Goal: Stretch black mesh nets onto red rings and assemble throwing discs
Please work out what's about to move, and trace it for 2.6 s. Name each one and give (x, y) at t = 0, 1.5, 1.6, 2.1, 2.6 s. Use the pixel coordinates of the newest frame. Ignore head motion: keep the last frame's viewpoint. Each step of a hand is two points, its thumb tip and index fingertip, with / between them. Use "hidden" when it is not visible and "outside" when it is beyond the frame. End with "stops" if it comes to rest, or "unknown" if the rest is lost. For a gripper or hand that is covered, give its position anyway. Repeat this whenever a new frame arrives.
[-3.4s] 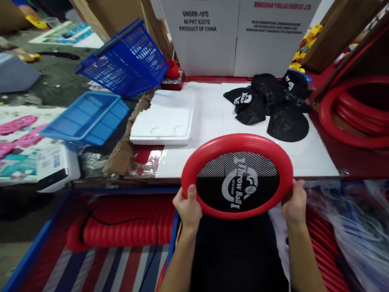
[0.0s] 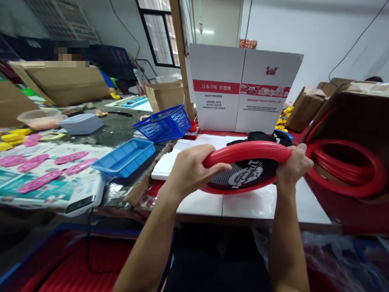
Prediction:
assembled red throwing disc with black mesh: (244, 168) (237, 144) (235, 143) (235, 145) (230, 147)
left hand: (234, 162)/(215, 163) (242, 113)/(234, 126) (239, 111)/(232, 125) (210, 117)/(203, 138) (178, 148)/(195, 154)
right hand: (304, 139)/(279, 152) (265, 112)/(256, 124) (270, 115)/(261, 124) (284, 127)/(266, 138) (280, 144)/(264, 149)

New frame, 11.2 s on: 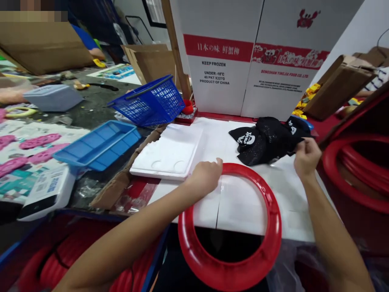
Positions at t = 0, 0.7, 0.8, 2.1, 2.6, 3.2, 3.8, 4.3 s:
red plastic ring: (230, 227) (240, 209) stops
black mesh net with white logo: (283, 148) (234, 184) (238, 185) (239, 197) (240, 203) (242, 196) stops
left hand: (212, 174)/(217, 164) (255, 153)/(255, 169) (255, 164)/(253, 172) (249, 182)/(247, 181) (238, 176)/(238, 171) (243, 163)/(243, 162) (242, 163)/(246, 165) (241, 163)/(246, 165)
right hand: (299, 134)/(298, 139) (254, 177)/(248, 167) (258, 178)/(253, 174) (261, 177)/(260, 175) (250, 173)/(247, 175) (250, 163)/(249, 164) (253, 167)/(245, 165) (252, 165)/(245, 165)

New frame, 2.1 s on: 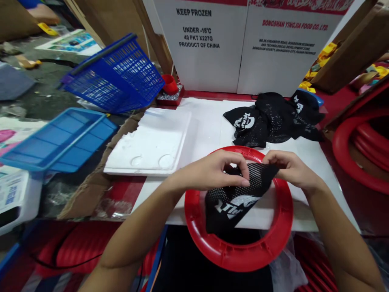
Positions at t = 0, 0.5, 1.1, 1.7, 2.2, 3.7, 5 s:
red plastic ring: (238, 208) (239, 204) (239, 204) (238, 206) (238, 205) (239, 202) (233, 188)
black mesh net with white logo: (237, 195) (239, 197) (240, 189) (240, 189) (240, 189) (240, 185) (233, 183)
left hand: (249, 181)/(246, 179) (235, 168)/(235, 162) (241, 152)/(241, 151) (239, 153)/(244, 155) (238, 152)/(245, 154) (233, 211)/(239, 200) (224, 227)/(232, 232)
right hand: (263, 171)/(262, 167) (249, 164)/(246, 166) (249, 152)/(248, 153) (253, 156)/(243, 154) (251, 154)/(243, 154) (255, 193)/(250, 186) (248, 223)/(236, 230)

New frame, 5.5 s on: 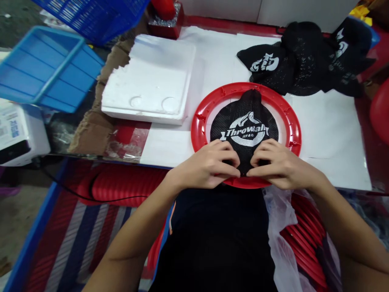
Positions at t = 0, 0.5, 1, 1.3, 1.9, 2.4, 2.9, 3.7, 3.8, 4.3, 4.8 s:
red plastic ring: (246, 135) (256, 146) (252, 173) (241, 177) (243, 174) (242, 173) (242, 152) (246, 178) (247, 178) (249, 176) (249, 175)
black mesh net with white logo: (246, 131) (254, 139) (248, 164) (242, 161) (242, 155) (243, 153) (240, 141) (246, 176) (246, 176) (249, 169) (249, 166)
left hand: (233, 172)/(240, 179) (230, 172)/(237, 181) (225, 137)/(245, 143) (246, 133)/(245, 128) (245, 121)/(246, 116) (241, 116)/(244, 117) (228, 101)/(234, 101) (242, 137)/(242, 129) (242, 135)/(246, 130) (248, 122)/(245, 122) (244, 116)/(245, 115)
right hand: (262, 169)/(247, 177) (260, 183)/(242, 186) (271, 146)/(262, 144) (256, 132)/(248, 132) (246, 118)/(248, 122) (248, 111)/(246, 117) (260, 101)/(257, 104) (253, 137)/(247, 136) (253, 135)/(248, 137) (254, 115)/(256, 120) (252, 111)/(253, 117)

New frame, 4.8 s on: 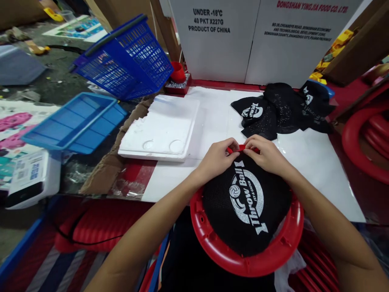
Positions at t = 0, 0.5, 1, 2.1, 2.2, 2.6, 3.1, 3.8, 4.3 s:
red plastic ring: (247, 210) (246, 210) (247, 201) (247, 202) (248, 204) stops
black mesh net with white logo: (246, 201) (246, 201) (247, 192) stops
left hand: (239, 154)/(239, 153) (238, 153)/(243, 154) (238, 172)/(234, 156) (222, 153)/(225, 154) (225, 152)/(228, 152) (236, 150)/(237, 151) (235, 149)/(237, 146) (233, 151)/(234, 152) (229, 152)/(234, 154)
right hand: (245, 150)/(246, 154) (243, 148)/(246, 153) (254, 163)/(252, 157) (259, 149)/(258, 153) (260, 149)/(256, 153) (253, 148)/(255, 150) (249, 146)/(247, 149) (243, 149)/(245, 151) (243, 148)/(242, 152)

